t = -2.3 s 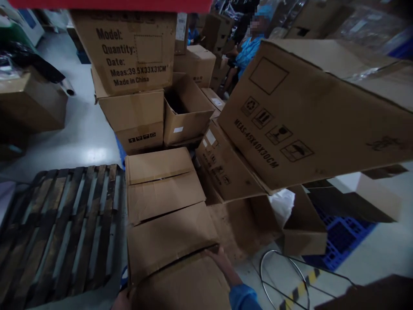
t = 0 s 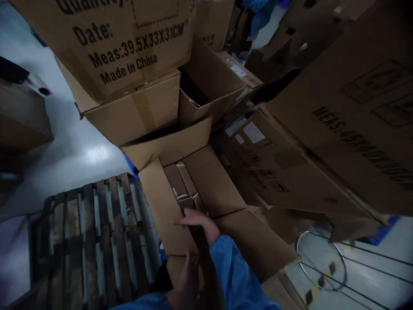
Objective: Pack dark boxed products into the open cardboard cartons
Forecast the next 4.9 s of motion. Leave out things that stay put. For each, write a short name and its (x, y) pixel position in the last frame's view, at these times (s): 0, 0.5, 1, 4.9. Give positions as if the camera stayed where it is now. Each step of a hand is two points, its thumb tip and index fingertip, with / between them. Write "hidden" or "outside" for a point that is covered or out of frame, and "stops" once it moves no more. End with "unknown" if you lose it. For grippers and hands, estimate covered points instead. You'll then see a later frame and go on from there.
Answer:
large brown cardboard carton: (194, 198) (190, 222) (184, 220) (190, 204)
string-tied cardboard sheets: (184, 185) (186, 210) (181, 214) (186, 193)
left hand: (204, 295)/(209, 269) (159, 294)/(160, 264) (162, 213)/(159, 204) (197, 202)/(195, 198)
right hand: (176, 225)/(183, 223) (174, 209)/(172, 212) (196, 192)/(197, 190) unknown

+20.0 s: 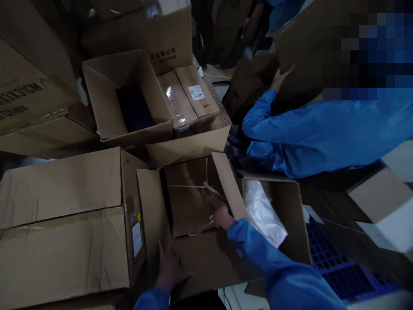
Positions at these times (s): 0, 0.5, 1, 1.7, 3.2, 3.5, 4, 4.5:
brown carton with white labels: (194, 211) (204, 213) (198, 219) (201, 216) stops
string-tied cardboard sheets: hidden (201, 211) (193, 214) (202, 215) (197, 215) (197, 215) (197, 214) (193, 218)
left hand: (194, 269)/(179, 254) (195, 269)/(179, 251) (195, 274)/(180, 255) (196, 281)/(180, 259) stops

